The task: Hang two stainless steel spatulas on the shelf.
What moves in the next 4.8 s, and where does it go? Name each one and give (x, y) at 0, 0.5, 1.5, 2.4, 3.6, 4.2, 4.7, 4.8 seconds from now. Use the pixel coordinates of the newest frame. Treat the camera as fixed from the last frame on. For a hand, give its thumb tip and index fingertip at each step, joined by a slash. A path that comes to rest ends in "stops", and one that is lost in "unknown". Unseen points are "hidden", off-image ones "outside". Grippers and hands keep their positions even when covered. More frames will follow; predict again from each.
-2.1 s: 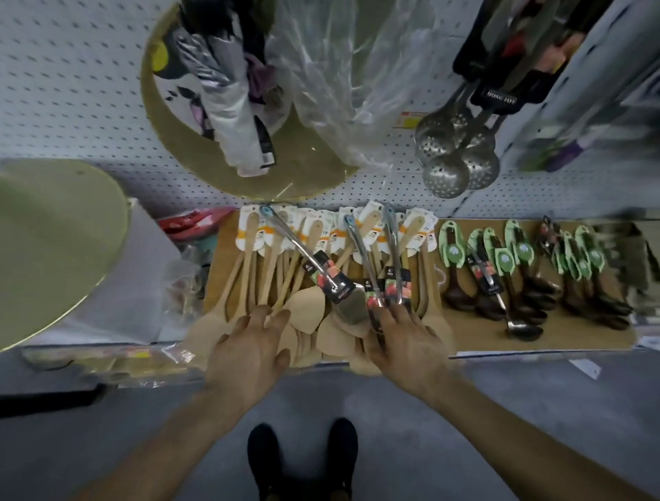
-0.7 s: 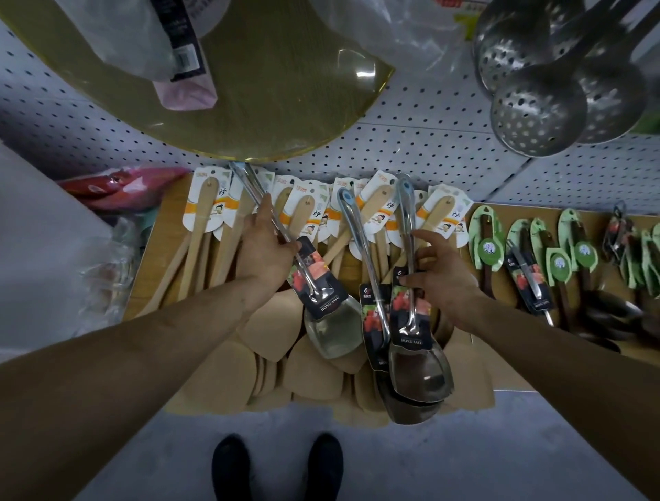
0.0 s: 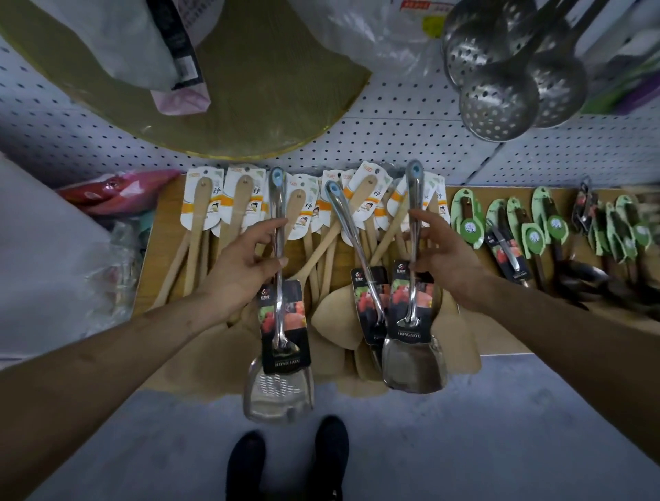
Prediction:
stainless steel spatula with black label: (279, 300) (348, 356) hidden hidden hidden hidden hidden hidden
stainless steel spatula with black label: (414, 279) (459, 385) hidden hidden hidden hidden hidden hidden
left hand: (283, 259)/(285, 218) (374, 312)/(404, 254) unknown
right hand: (417, 273)/(407, 215) (469, 382)/(494, 283) unknown

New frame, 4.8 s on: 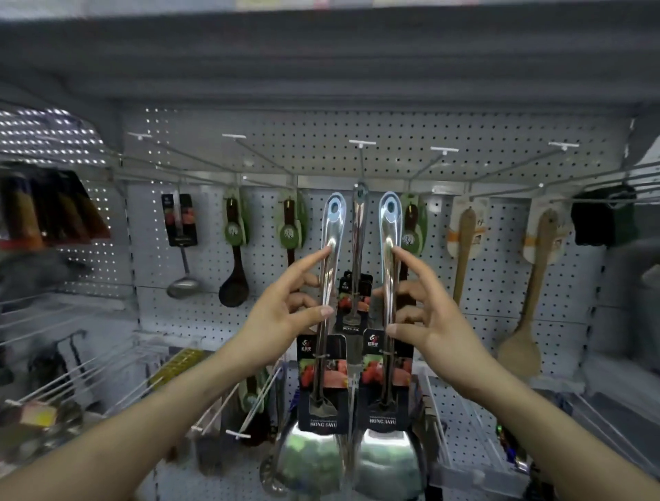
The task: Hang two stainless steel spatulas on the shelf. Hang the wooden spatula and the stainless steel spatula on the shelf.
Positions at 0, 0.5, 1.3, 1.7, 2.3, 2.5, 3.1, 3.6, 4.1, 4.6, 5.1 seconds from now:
stainless steel spatula with black label: (322, 346) (303, 318) (255, 304) (257, 298) (324, 314) (331, 315) (336, 313) (338, 293) (349, 281) (350, 278) (341, 310)
stainless steel spatula with black label: (389, 346) (358, 319) (352, 284) (352, 276) hidden hidden hidden hidden hidden hidden hidden
left hand: (329, 307)/(324, 246) (310, 284)/(305, 226) (267, 280)/(263, 226) (268, 274)/(265, 219) (336, 287)/(314, 221) (340, 290)/(318, 223) (344, 298)/(331, 238) (329, 350)/(332, 288) (336, 340)/(342, 282) (290, 344)/(291, 295) (60, 473)/(59, 429)
right hand: (389, 322)/(400, 246) (361, 304)/(367, 228) (358, 275)/(361, 218) (367, 271)/(373, 218) (341, 251)/(346, 204) (342, 259)/(345, 209) (347, 254)/(351, 198) (348, 251)/(355, 204) (357, 247)/(357, 205) (356, 263)/(361, 236) (159, 402)/(157, 378)

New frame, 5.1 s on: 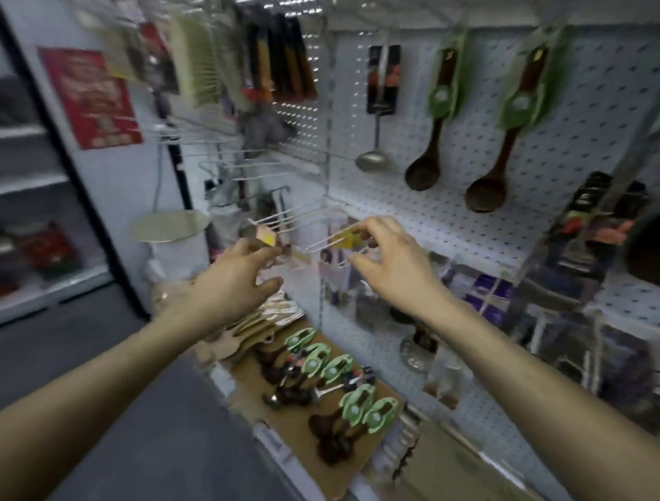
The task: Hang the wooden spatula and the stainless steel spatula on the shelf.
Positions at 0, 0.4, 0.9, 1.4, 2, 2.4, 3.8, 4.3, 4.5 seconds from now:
stainless steel spatula with black label: hidden (234, 307) (234, 307) (234, 307) (234, 307) (234, 307) (231, 311) (210, 304) (204, 303)
wooden spatula with white card: hidden hidden hidden hidden (187, 256) (187, 256) (228, 298) (198, 293) (193, 289)
left hand: (282, 277)/(282, 247) (139, 302)/(134, 274) (46, 304)/(42, 282) (55, 271)/(48, 254) (132, 258)/(139, 249) (160, 267)/(173, 260) (227, 296)/(242, 295) (196, 296)/(214, 292) (190, 292)/(207, 289)
right hand: (353, 253)/(352, 233) (183, 296)/(188, 265) (96, 290)/(101, 270) (100, 265)/(98, 248) (159, 270)/(172, 261) (178, 297)/(196, 290) (224, 314)/(237, 305) (203, 306)/(222, 294) (197, 305)/(216, 295)

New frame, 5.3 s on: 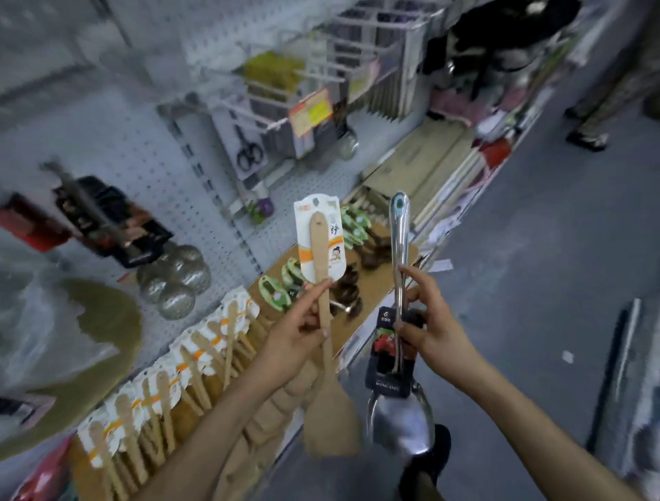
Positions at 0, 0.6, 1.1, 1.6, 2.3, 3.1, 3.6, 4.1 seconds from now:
stainless steel spatula with black label: (399, 325) outside outside outside outside outside outside outside
wooden spatula with white card: (326, 331) (554, 135) outside outside outside outside outside outside
left hand: (327, 332)/(332, 283) (570, 124)/(617, 48) outside outside outside outside outside outside
right hand: (401, 323)/(400, 270) outside outside outside outside outside outside outside

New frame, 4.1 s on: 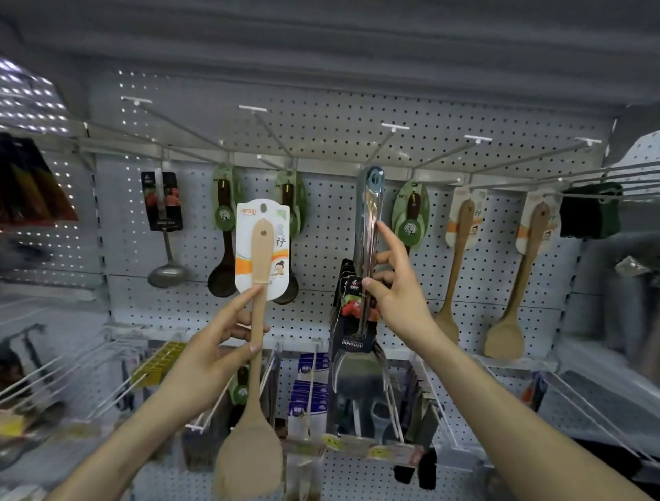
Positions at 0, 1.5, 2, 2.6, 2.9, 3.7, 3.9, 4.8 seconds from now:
stainless steel spatula with black label: (366, 294) (360, 272) stops
wooden spatula with white card: (256, 351) (517, 382) (608, 363) (559, 328) (552, 321) (474, 276) (467, 272) (498, 279)
left hand: (258, 342)/(257, 287) (498, 378)/(499, 317) (576, 359)/(593, 295) (530, 328)/(549, 272) (528, 326)/(547, 272) (461, 286)/(469, 251) (451, 284)/(461, 250) (449, 343)/(445, 309)
right hand: (367, 278)/(380, 221) (513, 305)/(516, 264) (579, 268)/(599, 217) (554, 253)/(579, 203) (552, 253)/(576, 204) (485, 238)/(496, 208) (479, 236)/(486, 207) (465, 306)/(460, 281)

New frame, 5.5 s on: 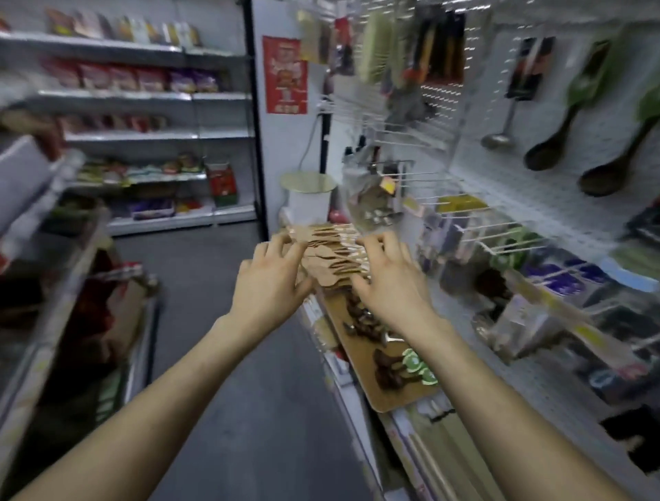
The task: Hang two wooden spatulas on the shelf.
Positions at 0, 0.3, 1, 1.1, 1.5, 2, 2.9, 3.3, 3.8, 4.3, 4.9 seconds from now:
wooden spatula with white card: hidden hidden (348, 261) (348, 261) (348, 261) (348, 261) (346, 260) (345, 265) (334, 261) (328, 259) (334, 267)
wooden spatula with white card: hidden hidden (354, 284) (354, 284) (354, 284) (354, 284) (351, 286) (352, 294) (345, 295) (329, 286) (320, 291)
left hand: (312, 277)/(306, 244) (209, 263)/(201, 234) (205, 224)/(204, 207) (211, 213)/(210, 197) (224, 193)/(225, 182) (271, 201)/(281, 194) (336, 252)/(345, 254) (340, 255)/(351, 256) (330, 254)/(342, 254) (325, 252)/(337, 248) (326, 255)/(343, 250)
right hand: (356, 276)/(360, 241) (249, 257)/(254, 230) (240, 226)/(242, 209) (245, 217)/(247, 202) (248, 198)/(251, 187) (286, 215)/(299, 210) (340, 268)/(350, 270) (353, 275)/(356, 276) (348, 273)/(357, 269) (332, 268)/(344, 263) (317, 266)/(338, 258)

